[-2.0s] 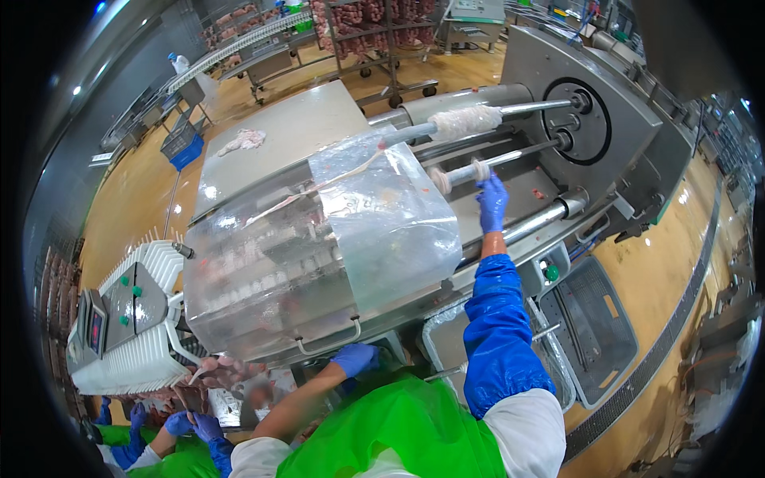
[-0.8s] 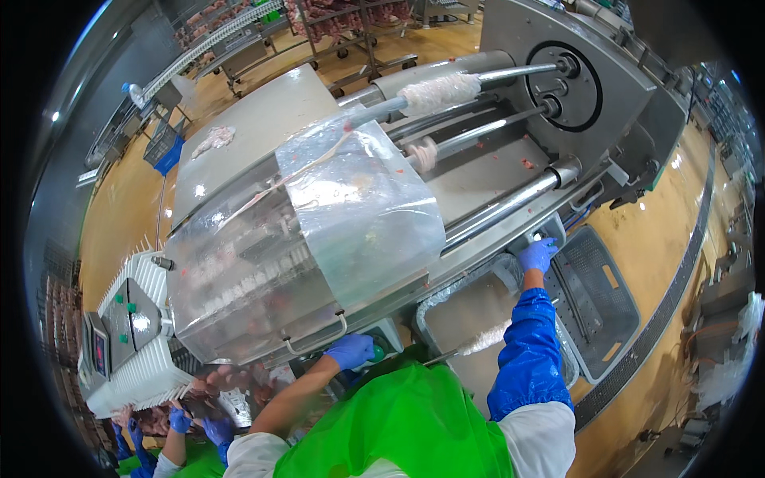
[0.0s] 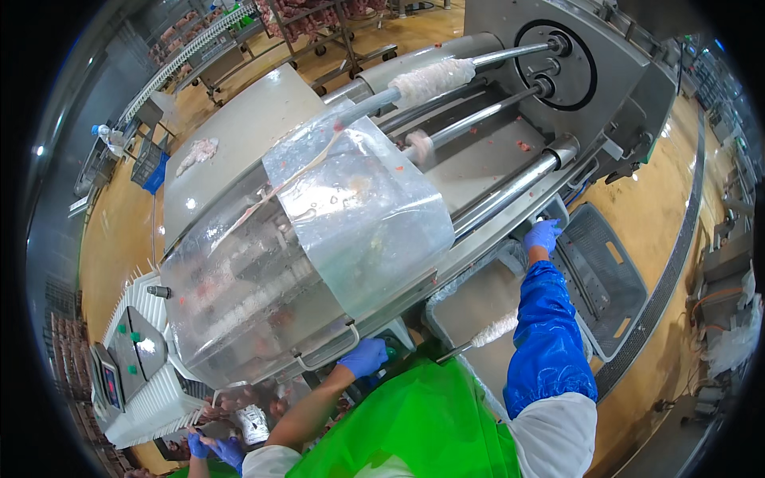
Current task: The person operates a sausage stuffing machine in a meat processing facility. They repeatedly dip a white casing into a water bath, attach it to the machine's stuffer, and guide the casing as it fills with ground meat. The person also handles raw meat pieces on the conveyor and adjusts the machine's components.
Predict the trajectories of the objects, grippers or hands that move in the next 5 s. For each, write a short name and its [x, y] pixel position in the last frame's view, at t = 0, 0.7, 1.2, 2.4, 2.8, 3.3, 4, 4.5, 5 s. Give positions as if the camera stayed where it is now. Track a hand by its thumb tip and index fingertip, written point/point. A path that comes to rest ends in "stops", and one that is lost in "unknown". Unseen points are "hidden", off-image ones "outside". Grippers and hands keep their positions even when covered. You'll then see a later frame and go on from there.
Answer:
left hand: [386, 357]/[381, 356] [386, 357]/[383, 355] [391, 356]/[388, 353] [387, 359]/[381, 356] [385, 355]/[381, 355] [391, 355]/[386, 352] [324, 125]/[331, 114] [352, 119]/[362, 121] [313, 160]/[326, 157]
right hand: [543, 228]/[560, 219] [535, 232]/[561, 220] [536, 236]/[558, 219] [532, 238]/[557, 221] [532, 236]/[555, 217] [522, 218]/[541, 202] [455, 190]/[449, 192] [438, 200]/[442, 201] [448, 186]/[451, 180]

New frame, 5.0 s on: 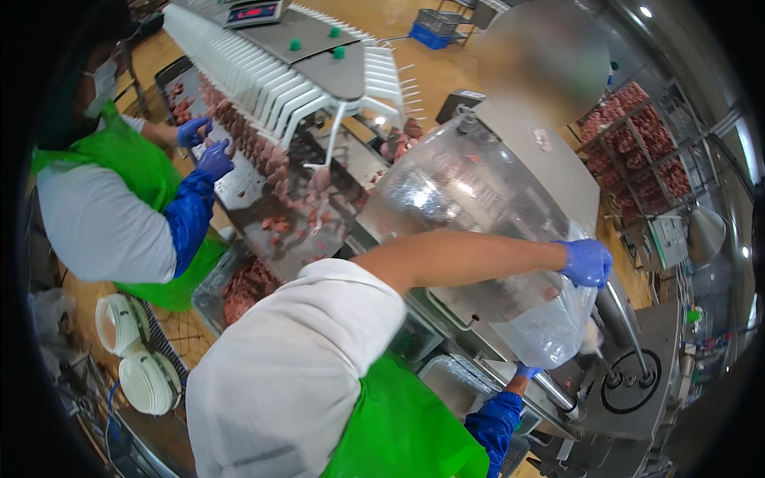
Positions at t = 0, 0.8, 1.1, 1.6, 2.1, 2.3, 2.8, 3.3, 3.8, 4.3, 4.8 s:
metal rod with bunched white casing: [430, 415] [430, 415] [430, 420] [515, 403] [544, 262] [525, 230] [529, 205] [528, 204] [508, 205] [519, 202] [513, 196]
left hand: [598, 281]/[596, 285] [354, 289]/[351, 288] [358, 302]/[356, 307] [460, 381]/[478, 366] [480, 210]/[497, 198] [460, 186]/[476, 172] [471, 153]/[480, 150] [476, 155]/[506, 156] [471, 155]/[504, 155] [486, 163]/[515, 163] [493, 168]/[508, 160]
right hand: [535, 343]/[537, 343] [501, 351]/[517, 346] [447, 431]/[442, 448] [534, 414]/[539, 400] [578, 327]/[599, 305] [569, 288]/[578, 265] [569, 256]/[571, 244] [556, 250]/[570, 231] [591, 294]/[603, 278] [610, 316]/[616, 307] [612, 312]/[616, 312]

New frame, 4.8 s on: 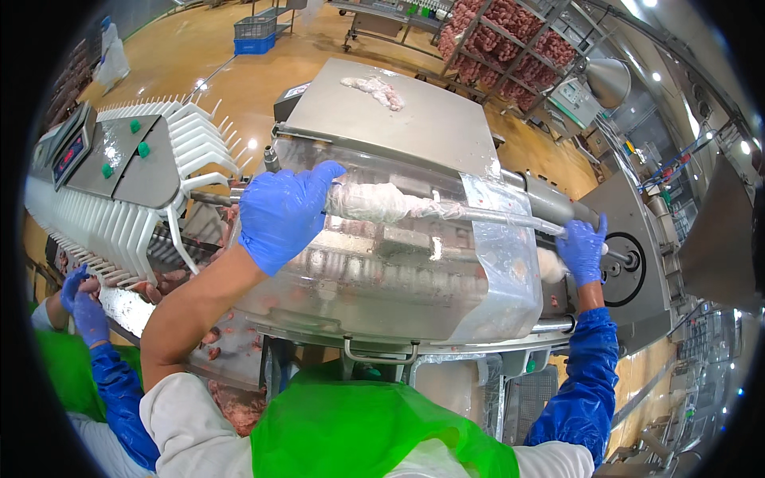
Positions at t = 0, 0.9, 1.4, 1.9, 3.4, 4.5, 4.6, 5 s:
metal rod with bunched white casing: [373, 202] [370, 203] [386, 203] [578, 306] hidden hidden [456, 446] [456, 446]
short white sausage casing sleeve: [594, 245] [594, 244] [594, 244] [594, 244] [598, 247] [571, 234] [564, 231] [564, 229]
left hand: [328, 192]/[338, 173] [309, 195]/[338, 174] [307, 183]/[332, 157] [481, 179]/[512, 157] [559, 240]/[548, 234] [554, 236]/[545, 230] [552, 236]/[544, 229] [494, 210]/[480, 204]
right hand: [560, 235]/[564, 232] [536, 227]/[538, 227] [509, 228]/[514, 224] [527, 350]/[527, 354] [513, 276]/[512, 268] [594, 221]/[584, 223] [584, 220]/[578, 222] [579, 224]/[578, 222]

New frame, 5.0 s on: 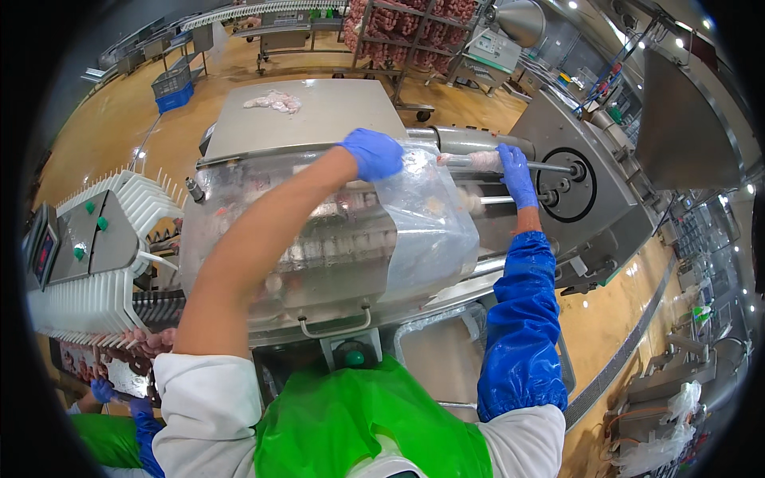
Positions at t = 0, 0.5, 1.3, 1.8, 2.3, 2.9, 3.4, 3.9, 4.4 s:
short white sausage casing sleeve: [488, 160] [492, 161] [489, 161] [494, 159] [493, 160] [505, 159] [526, 164] stops
left hand: [397, 163]/[385, 163] [446, 160]/[436, 159] [410, 144]/[400, 144] [446, 160]/[433, 160] [352, 148]/[340, 148] [439, 169]/[428, 166] [317, 138]/[311, 151] [349, 166]/[348, 154] [401, 164]/[394, 160]
right hand: [500, 149]/[502, 149] [508, 159]/[513, 144] [464, 142]/[481, 114] [466, 140]/[480, 110] [485, 146]/[498, 119] [452, 167]/[453, 154] [465, 166]/[471, 154] [459, 166]/[467, 154] [452, 167]/[457, 155]

